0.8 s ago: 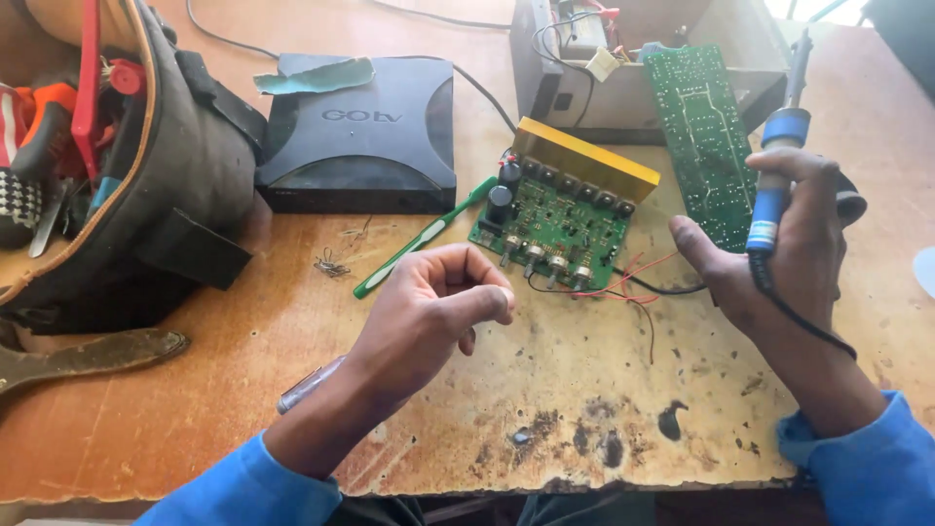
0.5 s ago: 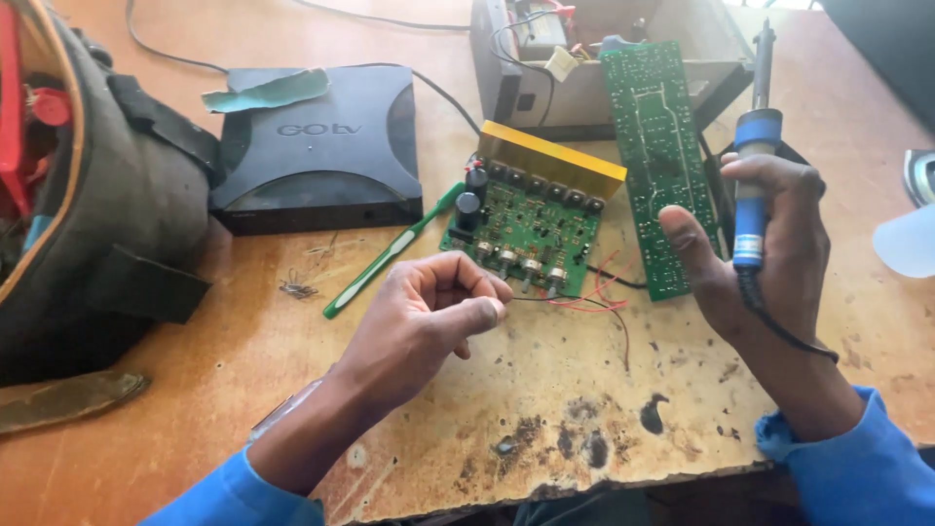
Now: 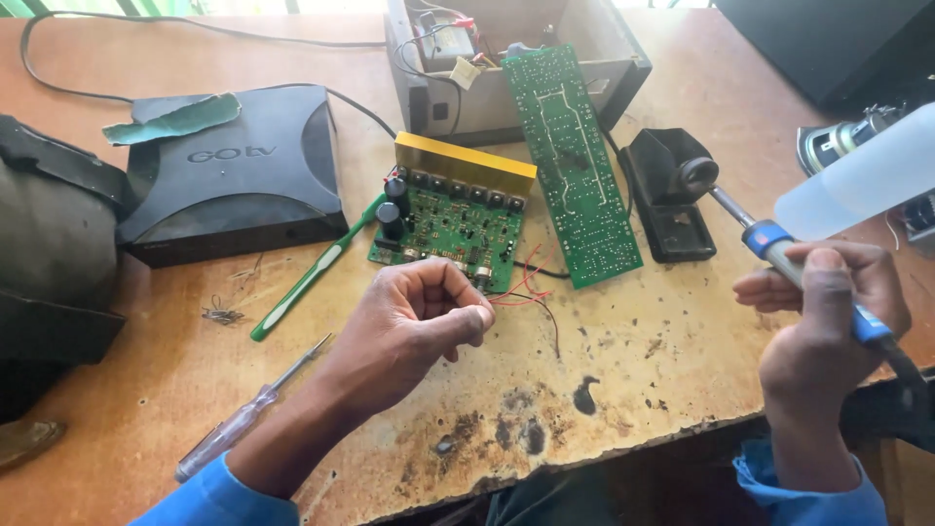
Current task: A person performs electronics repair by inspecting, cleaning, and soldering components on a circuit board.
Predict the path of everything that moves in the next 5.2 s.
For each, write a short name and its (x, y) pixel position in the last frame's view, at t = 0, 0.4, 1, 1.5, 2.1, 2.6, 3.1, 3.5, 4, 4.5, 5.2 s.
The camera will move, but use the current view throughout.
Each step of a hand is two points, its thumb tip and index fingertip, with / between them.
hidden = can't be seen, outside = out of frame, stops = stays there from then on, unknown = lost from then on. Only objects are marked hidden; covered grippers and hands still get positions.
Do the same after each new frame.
blue soldering iron: (774, 245) (726, 179) (610, 176) hidden hidden hidden hidden hidden hidden hidden hidden
left hand: (491, 316)/(478, 325) (466, 303)/(464, 308) (420, 336)/(420, 342) (417, 339)/(418, 347) (415, 338)/(419, 344) (419, 345)/(420, 351) (421, 336)/(423, 340) (421, 339)/(426, 339) (412, 314)/(410, 323) (417, 319)/(421, 336) (415, 322)/(413, 329)
right hand: (825, 253)/(792, 253) (767, 170)/(768, 183) (469, 373)/(458, 293) (422, 343)/(406, 317) (430, 351)/(425, 323) (430, 353)/(426, 330) (429, 342)/(422, 320) (424, 335)/(415, 321) (421, 336)/(423, 299) (425, 327)/(431, 315) (428, 325)/(430, 322)

